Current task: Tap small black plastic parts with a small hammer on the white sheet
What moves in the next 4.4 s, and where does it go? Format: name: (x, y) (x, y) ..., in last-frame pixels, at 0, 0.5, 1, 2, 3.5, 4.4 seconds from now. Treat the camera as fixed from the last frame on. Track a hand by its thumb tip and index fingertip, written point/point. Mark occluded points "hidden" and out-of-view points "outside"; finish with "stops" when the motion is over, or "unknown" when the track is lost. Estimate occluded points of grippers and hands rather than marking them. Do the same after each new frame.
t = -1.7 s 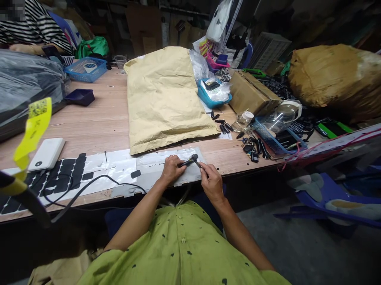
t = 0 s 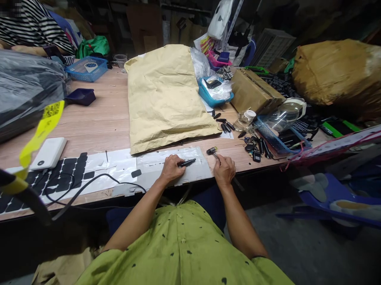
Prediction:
small hammer: (215, 156) (217, 154) (217, 154) (216, 155) (214, 155) (200, 161)
small black plastic part: (188, 162) (189, 162) (190, 162) (179, 202) (182, 161) (186, 161)
left hand: (182, 167)/(186, 163) (181, 167)/(187, 162) (182, 166)/(187, 162) (178, 195)/(178, 202) (180, 163)/(180, 160) (183, 163)/(185, 162)
right hand: (219, 161)/(215, 156) (219, 159)/(217, 154) (219, 159)/(217, 154) (218, 159)/(215, 153) (216, 159)/(214, 154) (204, 166)/(197, 161)

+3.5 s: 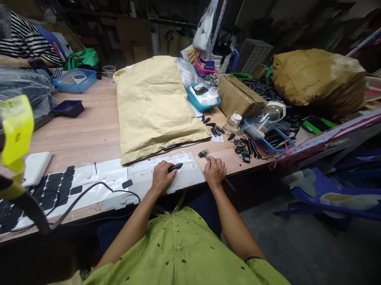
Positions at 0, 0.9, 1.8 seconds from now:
small hammer: (207, 158) (193, 166) (191, 168)
right hand: (209, 163)/(207, 157) (197, 171)/(191, 166) (195, 173)/(189, 169)

